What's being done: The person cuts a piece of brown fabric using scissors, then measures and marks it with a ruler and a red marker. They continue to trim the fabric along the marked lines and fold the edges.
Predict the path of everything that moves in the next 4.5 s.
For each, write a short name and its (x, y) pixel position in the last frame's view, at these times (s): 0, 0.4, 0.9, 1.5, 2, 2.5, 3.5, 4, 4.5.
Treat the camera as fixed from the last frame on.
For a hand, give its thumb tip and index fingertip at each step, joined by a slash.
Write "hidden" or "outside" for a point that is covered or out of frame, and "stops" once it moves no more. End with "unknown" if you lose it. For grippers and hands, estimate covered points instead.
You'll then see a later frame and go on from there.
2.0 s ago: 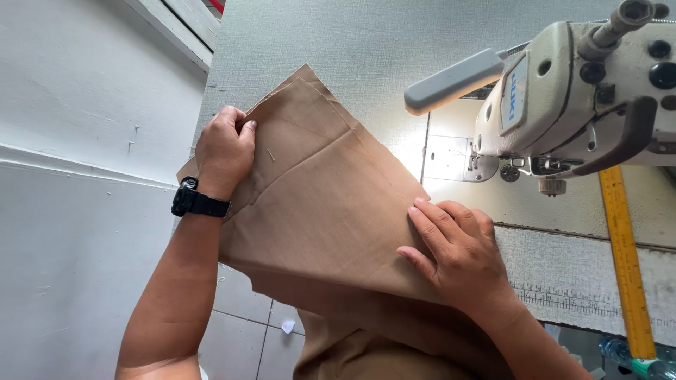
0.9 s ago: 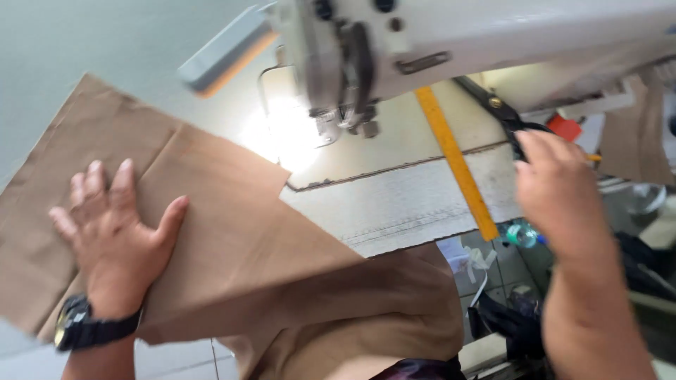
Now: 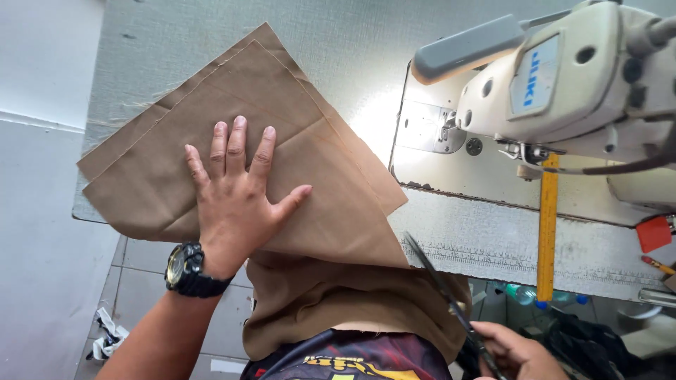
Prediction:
large brown fabric piece: (269, 185) (258, 175) (260, 179) (265, 189) (272, 193) (273, 194) (269, 198) (269, 201) (269, 205)
black scissors: (459, 315) (426, 287) (429, 289) (417, 274) (409, 264) (402, 252) (377, 206) (365, 185) (353, 167)
left hand: (310, 188)/(270, 131) (313, 189)/(270, 131) (313, 192)/(272, 134) (320, 212)/(280, 153) (325, 228)/(288, 167) (327, 233)/(291, 174) (327, 235)/(292, 175) (327, 240)/(293, 178) (328, 246)/(297, 185)
right hand: (474, 378)/(467, 324) (426, 349)/(427, 308) (430, 347)/(434, 318) (415, 332)/(419, 302) (406, 322)/(412, 292) (399, 309)/(406, 282) (383, 267)/(389, 245) (373, 245)/(382, 228) (364, 227)/(376, 212)

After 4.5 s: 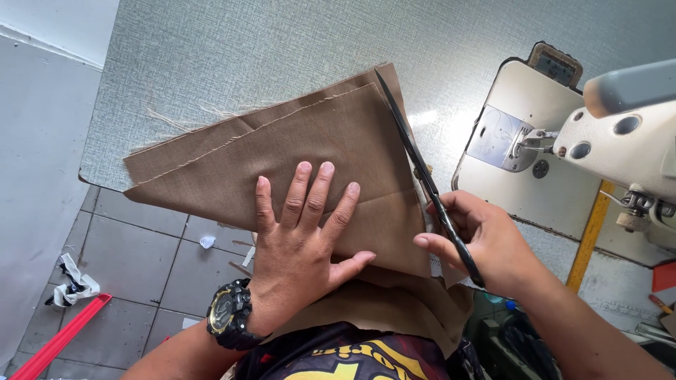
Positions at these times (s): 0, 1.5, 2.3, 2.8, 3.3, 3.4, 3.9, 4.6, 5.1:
large brown fabric piece: (317, 203) hidden (320, 182) (310, 179) (310, 179) (311, 179) (312, 179) (306, 183) (303, 183)
black scissors: (428, 182) (511, 296) (525, 297) (511, 272) (502, 263) (497, 258) (485, 246) (469, 228) (448, 208)
right hand: (416, 242)/(428, 226) (488, 339)/(502, 293) (518, 338)/(505, 296) (512, 318)/(500, 277) (499, 311)/(490, 281) (497, 309)/(492, 279) (485, 297)/(480, 268) (471, 278)/(473, 258) (454, 260)/(456, 235)

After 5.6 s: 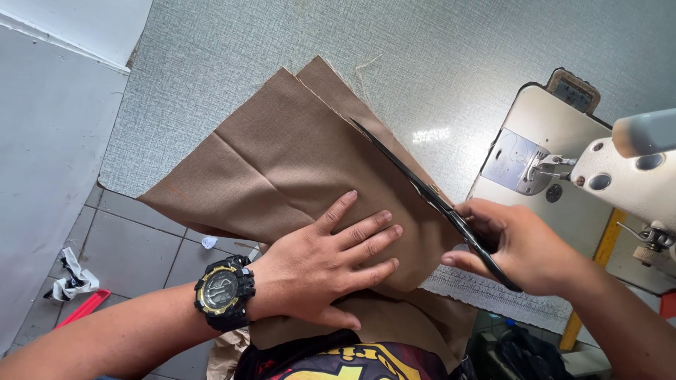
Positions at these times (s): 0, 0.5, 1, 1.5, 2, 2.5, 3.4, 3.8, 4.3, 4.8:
large brown fabric piece: (317, 195) (314, 197) (314, 197) (307, 188) (325, 175) (317, 173) (319, 161) (317, 122) (317, 144) (348, 177)
black scissors: (438, 204) (416, 181) (392, 157) (485, 284) (576, 279) (584, 269) stops
yellow ruler: (602, 253) (602, 253) (602, 253) (602, 253) (602, 253) (602, 253) (602, 253) (602, 253) (588, 279) (518, 356)
long brown fabric strip: hidden hidden (366, 105) (366, 105) (366, 105) (349, 23) (457, 32) (559, 357) hidden hidden
left hand: (354, 328)/(394, 264) (355, 330)/(392, 265) (353, 328)/(394, 263) (376, 302)/(403, 229) (407, 231)/(425, 166) (403, 236)/(421, 162) (409, 185)/(421, 103) (426, 125)/(422, 47) (418, 153)/(421, 77) (427, 228)/(429, 154)
right hand: (444, 260)/(447, 236) (422, 240)/(422, 212) (400, 216)/(411, 199) (477, 345)/(492, 272) (541, 294)/(587, 249) (401, 46)/(408, 38) (466, 113)/(470, 147) outside (540, 342)/(573, 323) outside/(526, 365)

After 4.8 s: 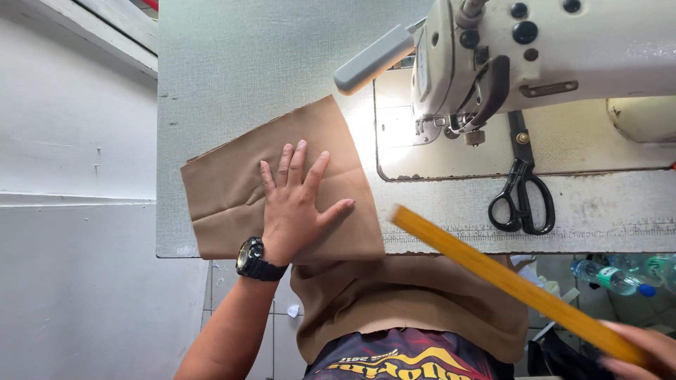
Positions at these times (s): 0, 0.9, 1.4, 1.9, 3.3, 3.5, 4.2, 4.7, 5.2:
yellow ruler: (523, 290) (339, 189) (334, 185) (335, 181) (342, 188) stops
left hand: (353, 204)/(325, 154) (345, 200)/(306, 151) stops
right hand: (571, 347)/(564, 304) (390, 263)/(397, 230) (391, 255)/(392, 230) (392, 250)/(392, 227) (338, 135)/(337, 117) (339, 137)/(337, 118) (317, 144)/(335, 124) (329, 150)/(334, 132) (338, 141)/(343, 144)

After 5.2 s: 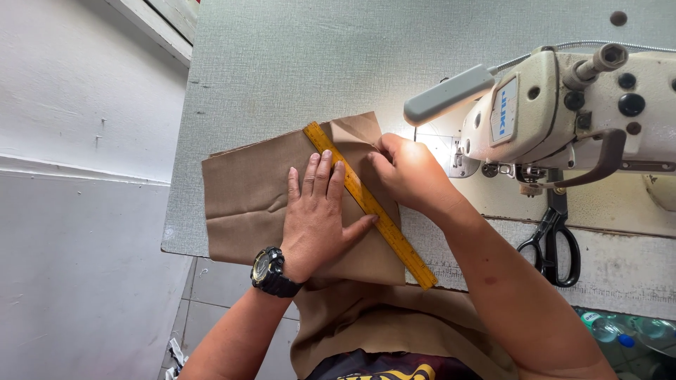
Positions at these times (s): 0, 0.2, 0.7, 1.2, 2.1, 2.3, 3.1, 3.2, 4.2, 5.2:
yellow ruler: (370, 205) (370, 204) (370, 204) (382, 219) (382, 219) (384, 222) (376, 218) stops
red tailor's chalk: hidden hidden hidden outside (529, 263) (408, 277) (399, 248) (397, 200) (382, 174) (411, 170)
right hand: (375, 159)/(379, 161) (375, 177)/(384, 181) (362, 211)/(353, 204) (532, 237)/(528, 229) (508, 275)/(511, 263) (414, 286)/(414, 278) (400, 255)/(401, 248) (404, 209)/(395, 198) (393, 183)/(390, 179) (417, 174)/(419, 150)

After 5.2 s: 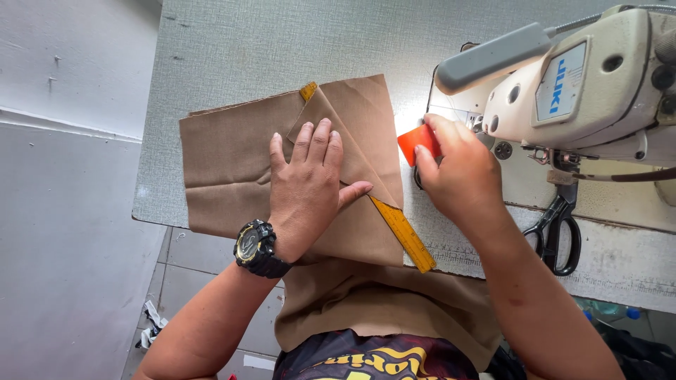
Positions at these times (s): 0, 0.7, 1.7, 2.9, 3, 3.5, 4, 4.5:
yellow ruler: (375, 194) (376, 198) (377, 198) (375, 195) (399, 232) (376, 198) stops
left hand: (372, 185)/(333, 134) (368, 189)/(333, 137) (366, 188)/(333, 136) (356, 188)/(341, 131) (357, 187)/(346, 123) (362, 188)/(340, 132) stops
right hand: (422, 150)/(427, 122) (371, 110)/(374, 83) (356, 146)/(378, 103) (387, 122)/(379, 106) (360, 167)/(364, 163) (412, 154)/(427, 144) (416, 153)/(437, 133) (416, 151)/(433, 136)

